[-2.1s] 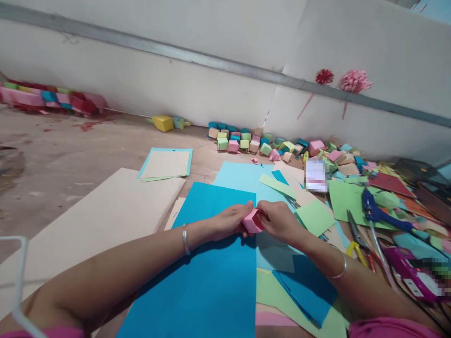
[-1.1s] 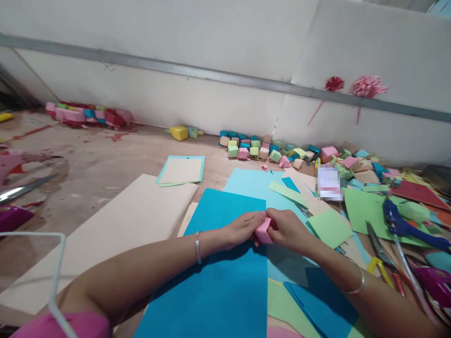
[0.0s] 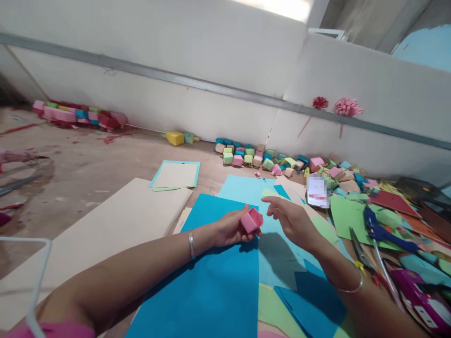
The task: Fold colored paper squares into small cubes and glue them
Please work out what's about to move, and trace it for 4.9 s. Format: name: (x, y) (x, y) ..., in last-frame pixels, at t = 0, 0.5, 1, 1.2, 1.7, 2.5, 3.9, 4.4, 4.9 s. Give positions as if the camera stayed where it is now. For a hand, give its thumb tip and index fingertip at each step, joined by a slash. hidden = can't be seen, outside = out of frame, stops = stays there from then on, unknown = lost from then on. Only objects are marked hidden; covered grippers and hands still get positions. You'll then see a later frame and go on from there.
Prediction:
pink folded paper cube: (252, 221) (254, 215) (221, 171) (218, 172) hidden hidden (225, 169) stops
peach paper square: (176, 176) (176, 176) (176, 176) (176, 176) (176, 178) (179, 178) (266, 245) (280, 233) (281, 247)
left hand: (250, 203)/(262, 222) (256, 212)/(265, 230) (260, 240)/(265, 239) (259, 243)/(265, 241) (259, 245)/(266, 242) (258, 243)/(266, 240) (259, 233)/(261, 211) (263, 210)/(265, 218) (265, 229)/(260, 226)
right hand: (275, 210)/(261, 205) (264, 215)/(260, 221) (227, 170)/(227, 171) (220, 176)/(219, 168) (196, 185)/(197, 182) (197, 182)/(202, 183) (291, 240)/(284, 220) (311, 239)/(310, 234) (293, 246)/(287, 229)

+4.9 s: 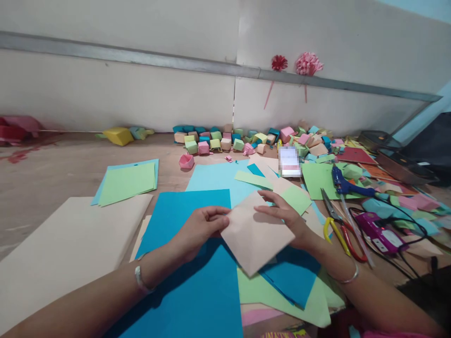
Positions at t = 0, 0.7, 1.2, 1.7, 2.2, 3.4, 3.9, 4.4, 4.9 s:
peach paper square: (256, 231) (246, 209) (238, 235) (239, 237) (238, 235) (235, 226) (241, 245) (237, 241) (249, 271)
left hand: (234, 220)/(232, 216) (226, 213)/(221, 217) (235, 218)/(238, 219) (233, 223)/(229, 237) (230, 218)/(226, 233) (221, 217)/(225, 221) (233, 228)/(233, 237) (230, 219)/(227, 234) (245, 250)/(239, 262)
right hand: (266, 228)/(257, 214) (273, 215)/(268, 216) (263, 224)/(268, 232) (261, 224)/(268, 231) (264, 221)/(262, 216) (264, 225)/(260, 220) (255, 239)/(255, 244) (262, 235)/(263, 242) (253, 248)/(259, 258)

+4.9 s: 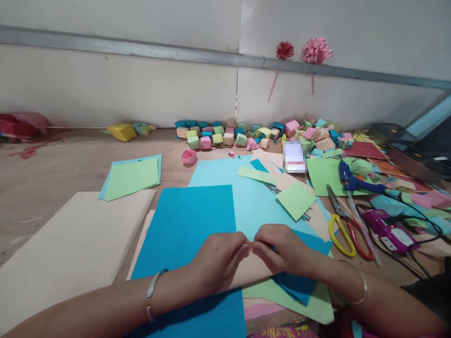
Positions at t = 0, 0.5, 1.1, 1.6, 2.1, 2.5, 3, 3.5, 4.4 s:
peach paper square: (250, 267) (255, 256) (257, 228) (255, 228) (254, 229) (262, 227) (256, 228) (256, 229) (263, 225)
left hand: (247, 245)/(241, 257) (245, 244)/(241, 255) (239, 227)/(240, 223) (240, 231)/(239, 232) (236, 234)/(237, 240) (251, 245)/(258, 245) (271, 296)/(265, 246) (243, 276)/(230, 264) (259, 239)/(268, 224)
right hand: (255, 244)/(261, 254) (262, 231)/(261, 237) (265, 208)/(265, 215) (262, 211)/(263, 216) (261, 210)/(263, 217) (261, 210)/(263, 216) (261, 211)/(264, 218) (261, 211)/(263, 217) (277, 231)/(269, 229)

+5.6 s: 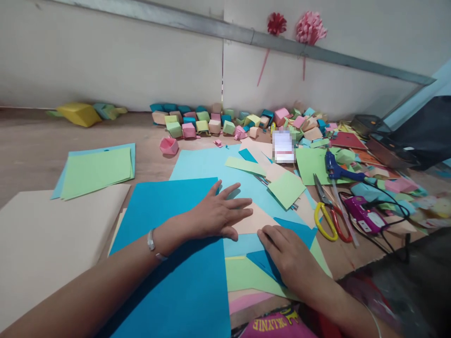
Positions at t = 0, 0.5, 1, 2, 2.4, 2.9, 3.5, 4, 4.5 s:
peach paper square: (254, 221) (251, 220) (259, 234) (260, 201) (246, 203) (246, 200) (249, 203) (253, 200) (249, 199)
left hand: (242, 241)/(254, 213) (234, 242)/(251, 207) (235, 244)/(248, 194) (229, 199)/(250, 190) (238, 195)/(236, 193) (237, 189)/(236, 187) (224, 185)/(233, 188) (235, 198)/(235, 205) (235, 201)/(233, 206)
right hand: (273, 247)/(260, 232) (291, 232)/(277, 226) (262, 207)/(258, 211) (266, 187)/(271, 190) (262, 194)/(258, 192) (258, 197)/(256, 192) (261, 194)/(258, 192) (258, 194)/(252, 190) (265, 191)/(266, 198)

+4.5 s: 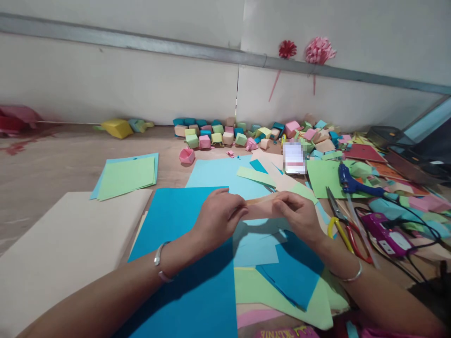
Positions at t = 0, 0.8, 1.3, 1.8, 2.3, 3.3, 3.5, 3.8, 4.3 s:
peach paper square: (259, 207) (256, 213) (248, 222) (249, 221) (253, 221) stops
left hand: (245, 209)/(244, 214) (241, 207)/(246, 209) (236, 213)/(241, 216) (235, 215)/(240, 221) (248, 218)/(252, 223) (251, 230)/(253, 222) (251, 229)/(253, 222) (256, 236)/(252, 224) (253, 240)/(254, 221)
right hand: (275, 200)/(276, 208) (275, 200)/(274, 201) (265, 209)/(264, 214) (263, 209)/(267, 214) (263, 210)/(266, 215) (264, 209)/(267, 215) (267, 207)/(264, 209) (263, 231)/(258, 234) (291, 227)/(289, 234)

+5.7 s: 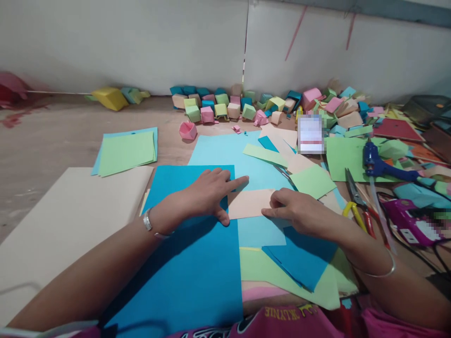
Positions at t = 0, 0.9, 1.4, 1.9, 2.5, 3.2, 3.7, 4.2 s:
peach paper square: (251, 204) (255, 217) (263, 224) (250, 203) (251, 205) (262, 184) (261, 189) (257, 198)
left hand: (229, 222)/(246, 182) (256, 195)/(251, 196) (269, 201)/(267, 183) (255, 201)/(261, 183) (256, 202)/(256, 185) (255, 174)/(255, 180) (247, 185)/(250, 189) (245, 190)/(247, 193)
right hand: (282, 209)/(264, 214) (272, 199)/(264, 201) (279, 217)/(271, 218) (281, 198)/(273, 197) (267, 211)/(261, 213) (277, 188)/(283, 196) (283, 181)/(281, 175) (277, 186)/(278, 191)

